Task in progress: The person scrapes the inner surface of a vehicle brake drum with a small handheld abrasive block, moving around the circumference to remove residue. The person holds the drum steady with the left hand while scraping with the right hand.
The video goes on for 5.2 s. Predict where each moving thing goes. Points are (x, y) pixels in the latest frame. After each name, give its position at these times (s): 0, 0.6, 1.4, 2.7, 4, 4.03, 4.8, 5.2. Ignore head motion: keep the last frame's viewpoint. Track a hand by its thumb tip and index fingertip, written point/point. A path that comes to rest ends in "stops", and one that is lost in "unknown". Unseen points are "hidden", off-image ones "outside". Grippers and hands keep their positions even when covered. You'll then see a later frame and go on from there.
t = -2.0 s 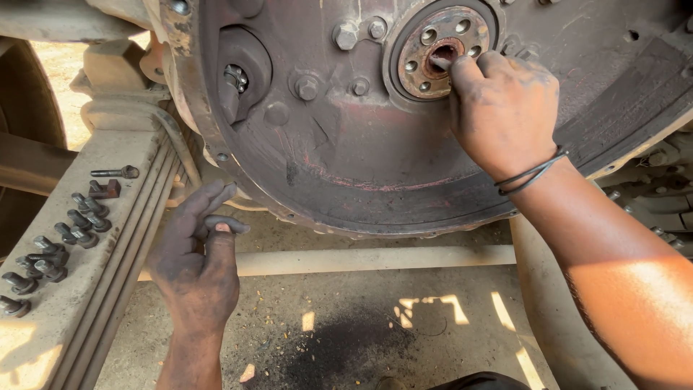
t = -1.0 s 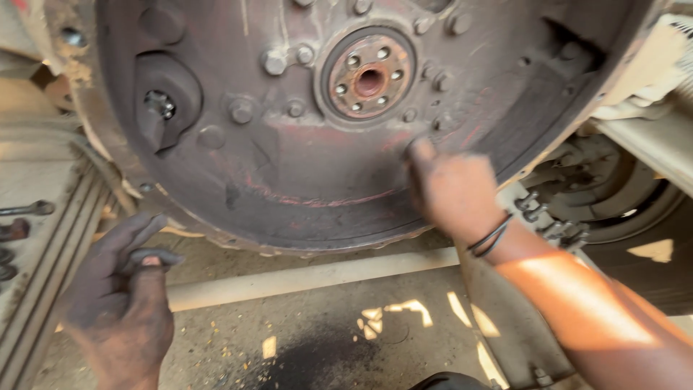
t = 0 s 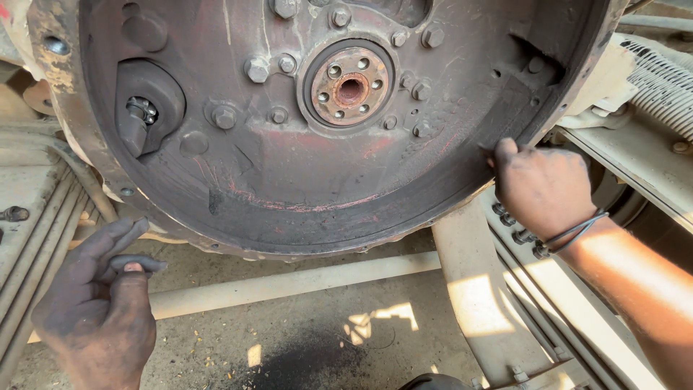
small flat brown abrasive block: (486, 153) (405, 185) (315, 220) (292, 234) (380, 196) (379, 196) (350, 209) (334, 216)
left hand: (129, 267)/(116, 227) (134, 268)/(119, 229) (136, 266)/(126, 232) (151, 274)/(141, 235) stops
right hand: (507, 152)/(522, 153) (431, 196)/(436, 194) (322, 227)/(323, 223) (306, 238)/(300, 235) (377, 201)/(384, 202) (375, 201)/(382, 202) (329, 227)/(331, 226) (328, 221)/(330, 223)

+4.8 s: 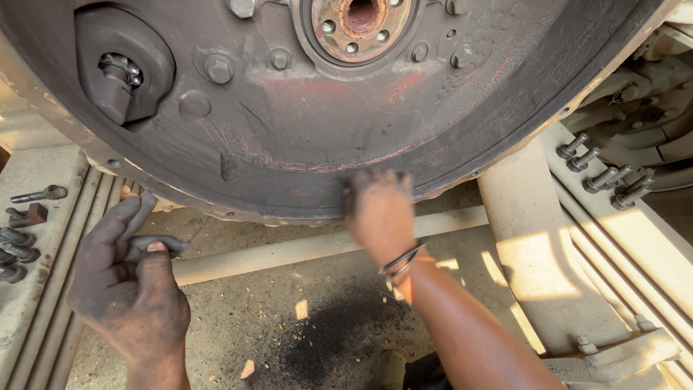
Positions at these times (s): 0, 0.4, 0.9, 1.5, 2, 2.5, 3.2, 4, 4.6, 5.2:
small flat brown abrasive block: (371, 166) (352, 175) (333, 178) (361, 187) (346, 196) (321, 180) (267, 196) (270, 194) (279, 201) (314, 185)
right hand: (347, 187)/(351, 186) (346, 181)/(348, 182) (332, 183)/(330, 184) (367, 185)/(362, 184) (349, 191)/(349, 191) (326, 178)/(327, 180) (278, 193)/(270, 185) (282, 194)/(279, 186) (301, 187)/(291, 181) (321, 188)/(314, 187)

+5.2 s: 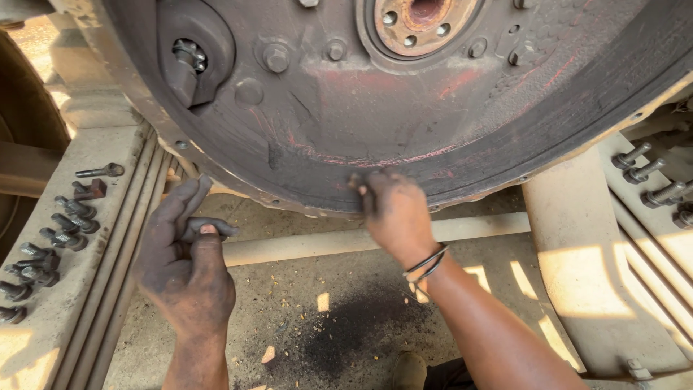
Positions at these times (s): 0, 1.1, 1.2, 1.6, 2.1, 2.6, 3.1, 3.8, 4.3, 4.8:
small flat brown abrasive block: (354, 182) (314, 171) (316, 173) (310, 188) (307, 197) (346, 173) (337, 184) (325, 201) (347, 197) (346, 241)
left hand: (203, 221)/(191, 185) (205, 224)/(191, 185) (205, 225)/(192, 186) (204, 225)/(189, 186) (205, 223)/(190, 185) (207, 224)/(193, 185) (213, 224)/(195, 185) (212, 230)/(195, 186) (203, 223)/(188, 192) (340, 269)/(334, 256)
right hand: (361, 185)/(354, 183) (315, 182)/(311, 177) (319, 181)/(314, 175) (319, 192)/(313, 188) (315, 204)/(312, 194) (350, 189)/(345, 180) (379, 179)/(383, 182) (331, 210)/(330, 205) (346, 194)/(353, 196) (354, 284)/(360, 284)

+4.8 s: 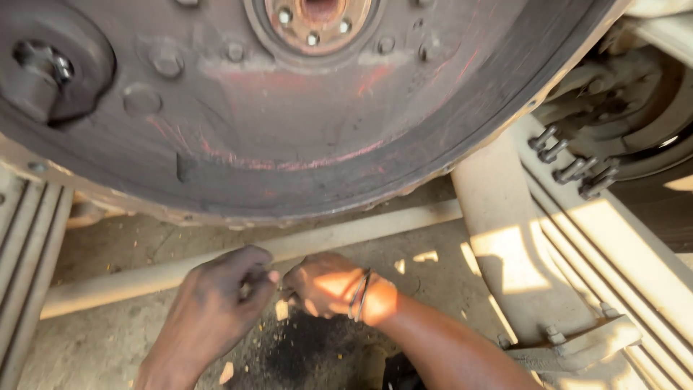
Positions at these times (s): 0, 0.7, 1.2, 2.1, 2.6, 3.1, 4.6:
small flat brown abrasive block: (272, 253) (283, 295) (275, 307) (264, 324) (265, 302) hidden hidden
left hand: (266, 284)/(260, 271) (281, 308)/(273, 314) (227, 347)/(214, 353) (266, 327)/(252, 332) (266, 307)/(260, 313) (235, 285)/(225, 264) (239, 285)/(223, 297)
right hand: (288, 298)/(295, 296) (292, 301)/(299, 287) (288, 308)/(291, 283) (290, 302)/(285, 286) (266, 307)/(280, 300) (303, 367)/(302, 369) (272, 362)/(276, 362)

